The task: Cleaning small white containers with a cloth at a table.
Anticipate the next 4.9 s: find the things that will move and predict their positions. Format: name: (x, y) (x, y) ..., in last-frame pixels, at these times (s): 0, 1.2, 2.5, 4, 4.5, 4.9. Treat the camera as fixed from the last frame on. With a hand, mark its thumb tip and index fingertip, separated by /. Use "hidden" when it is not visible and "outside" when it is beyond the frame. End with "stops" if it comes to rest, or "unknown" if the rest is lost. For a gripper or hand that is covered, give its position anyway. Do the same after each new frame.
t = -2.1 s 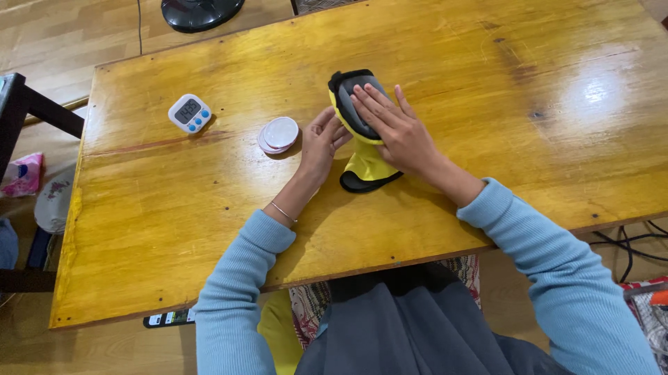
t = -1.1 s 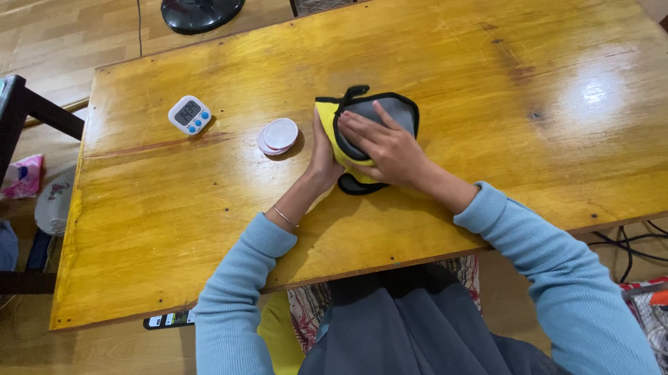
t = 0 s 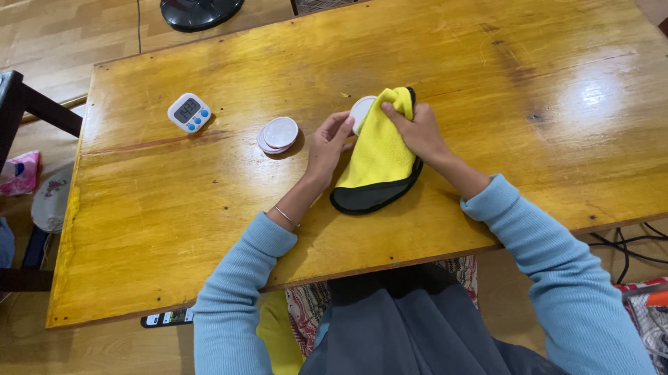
yellow and gray cleaning cloth: (380, 154) (385, 145) (381, 154) (371, 148) (366, 157) (377, 152)
small round white lid: (366, 115) (368, 105) (368, 114) (350, 118) (348, 109) (347, 108)
left hand: (353, 121)/(357, 114) (352, 121)/(352, 105) (354, 122)/(358, 122) (308, 104)/(360, 102) (298, 108)/(354, 107) (304, 99)/(360, 92)
right hand: (383, 109)/(387, 114) (384, 110)/(388, 101) (378, 118)/(379, 113) (364, 154)/(362, 123) (356, 169)/(352, 139) (365, 143)/(365, 119)

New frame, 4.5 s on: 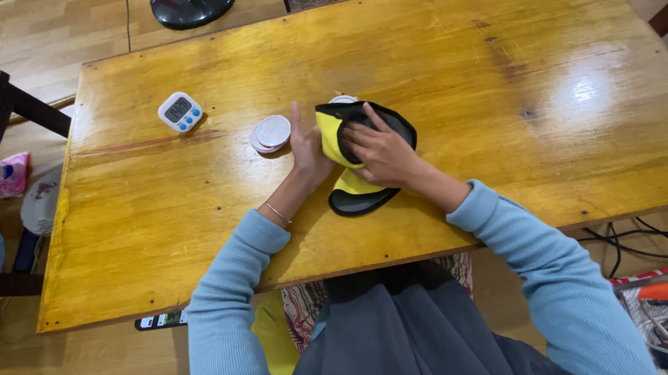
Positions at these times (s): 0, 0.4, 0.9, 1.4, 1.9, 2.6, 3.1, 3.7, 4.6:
yellow and gray cleaning cloth: (362, 156) (373, 152) (473, 104) (617, 59) (598, 64) (403, 149) (394, 151) (383, 167) (394, 165)
small round white lid: (343, 108) (343, 108) (424, 60) (475, 86) (473, 107) stops
small round white lid: (273, 130) (273, 130) (273, 130) (273, 130) (273, 130) (281, 129) (277, 116) (347, 121) (364, 132)
left hand: (293, 107)/(350, 106) (300, 98)/(355, 91) (406, 54)/(426, 52) (460, 74)/(458, 71) (359, 114)/(341, 88) (295, 145)/(268, 119) (296, 133)/(264, 105) (323, 116)/(346, 112) (351, 128)/(364, 118)
right hand: (352, 168)/(348, 138) (361, 143)/(361, 118) (482, 57)/(494, 66) outside outside (416, 109)/(402, 115) (384, 124)/(385, 106) (373, 157)/(350, 138) (376, 126)/(377, 115)

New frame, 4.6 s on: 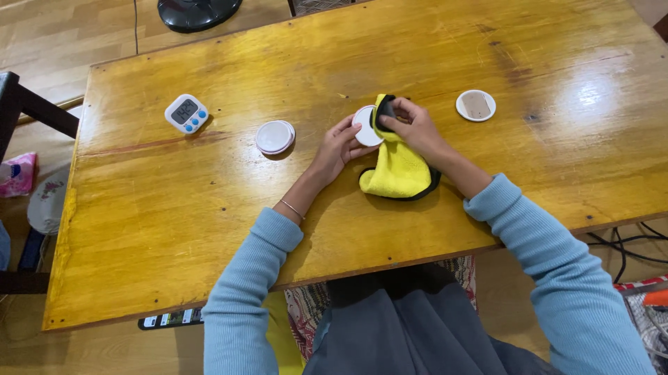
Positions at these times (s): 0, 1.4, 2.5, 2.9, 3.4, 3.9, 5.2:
small round white lid: (369, 126) (371, 128) (367, 124) (369, 124) (370, 126) (370, 125) (361, 114)
left hand: (356, 123)/(368, 113) (349, 116)/(369, 113) (348, 110)/(370, 106) (349, 110)/(369, 108) (345, 107)/(373, 107) (342, 107)/(371, 108) (325, 102)/(356, 101)
right hand: (381, 121)/(382, 110) (380, 120)/(378, 115) (375, 130)/(380, 111) (378, 121)/(381, 110) (375, 128)/(379, 109) (376, 123)/(379, 112) (389, 135)/(362, 119)

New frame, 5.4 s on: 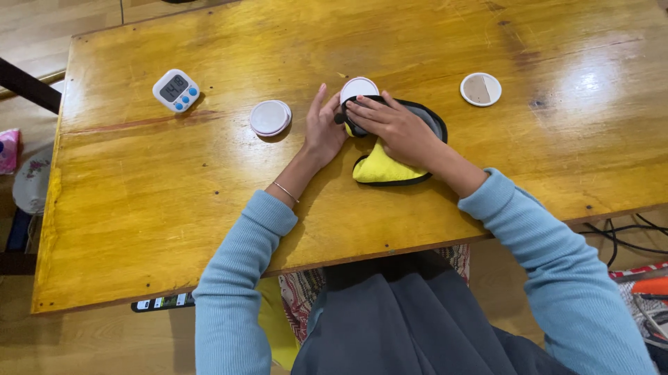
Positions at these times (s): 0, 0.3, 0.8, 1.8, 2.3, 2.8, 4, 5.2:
left hand: (322, 87)/(356, 88) (324, 89)/(359, 90) (321, 86)/(360, 89) (323, 84)/(359, 86) (323, 85)/(360, 85) (340, 93)/(360, 92) (336, 94)/(360, 93) (343, 99)/(359, 94)
right hand: (387, 129)/(353, 107) (391, 122)/(357, 101) (393, 123)/(361, 104) (395, 118)/(365, 101) (392, 124)/(358, 111) (374, 132)/(356, 111) (381, 131)/(354, 114) (391, 121)/(363, 106)

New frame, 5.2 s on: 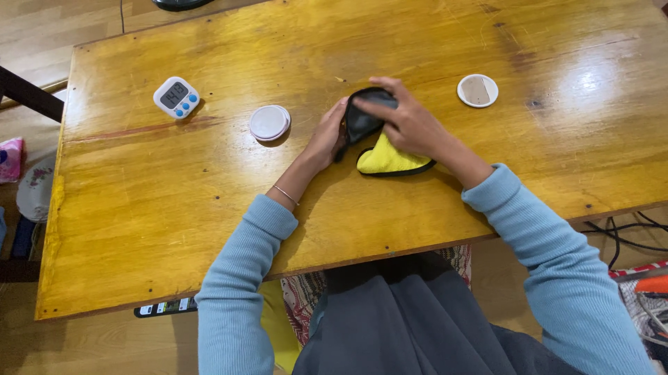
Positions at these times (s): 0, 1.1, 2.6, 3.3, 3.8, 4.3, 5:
yellow and gray cleaning cloth: (384, 135) (392, 136) (400, 146) (405, 148) (402, 151) (404, 144) (404, 131)
small round white lid: hidden (365, 109) (374, 112) (377, 110) (376, 106) (387, 88) (400, 72)
left hand: (341, 100)/(357, 95) (345, 99)/(362, 95) (358, 108)/(371, 106) (355, 103)/(372, 110) (355, 105)/(371, 108) (358, 103)/(373, 101) (366, 114)/(367, 99)
right hand: (389, 121)/(361, 107) (382, 120)/(382, 101) (382, 111)/(383, 103) (385, 101)/(380, 103) (387, 99)/(381, 103) (396, 89)/(392, 87) (405, 70)/(400, 79)

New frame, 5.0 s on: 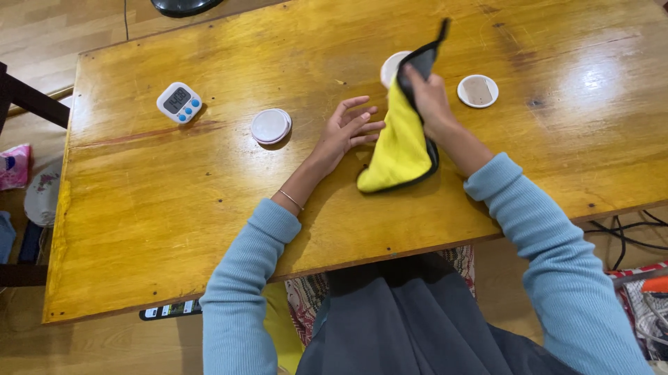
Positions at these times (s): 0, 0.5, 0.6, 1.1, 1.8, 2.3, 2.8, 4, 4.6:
yellow and gray cleaning cloth: (404, 129) (425, 91) (423, 90) (424, 79) (442, 72) (413, 103) (391, 138) stops
small round white lid: (399, 71) (438, 47) (442, 45) (466, 20) (434, 26) (409, 32) (353, 102) (361, 103) (368, 91)
left hand: (365, 113)/(366, 98) (419, 168)/(415, 157) (461, 231)/(452, 222) (479, 273)/(474, 275) outside/(490, 368) (365, 108)/(341, 59) (343, 98)/(362, 98) (341, 92)/(364, 92) (351, 98)/(365, 91)
right hand: (404, 69)/(398, 77) (441, 38)/(437, 40) (441, 36)/(438, 38) (476, 14)/(459, 15) outside (421, 33)/(416, 34) (366, 99)/(361, 103) (369, 99)/(366, 104) (379, 93)/(378, 90)

